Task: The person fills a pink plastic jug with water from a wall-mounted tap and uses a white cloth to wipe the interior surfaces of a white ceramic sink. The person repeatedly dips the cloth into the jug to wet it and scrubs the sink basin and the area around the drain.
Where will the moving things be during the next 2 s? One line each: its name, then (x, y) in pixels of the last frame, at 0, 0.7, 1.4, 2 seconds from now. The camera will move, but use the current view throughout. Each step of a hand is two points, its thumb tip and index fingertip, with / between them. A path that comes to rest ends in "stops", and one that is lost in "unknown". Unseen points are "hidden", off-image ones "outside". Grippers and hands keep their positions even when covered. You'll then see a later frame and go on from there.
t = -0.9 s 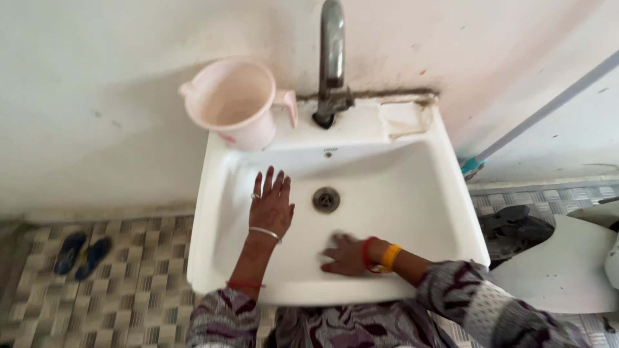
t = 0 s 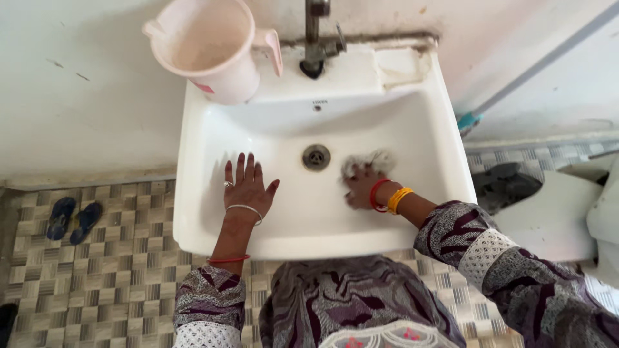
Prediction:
white cloth: (368, 166) (362, 215) (292, 220) (263, 222)
left hand: (275, 183)/(255, 162) (258, 200)/(242, 180) (229, 178)/(204, 150) (225, 178)/(200, 149)
right hand: (346, 200)/(342, 176) (354, 222)/(339, 217) (279, 228)/(269, 217) (271, 236)/(247, 227)

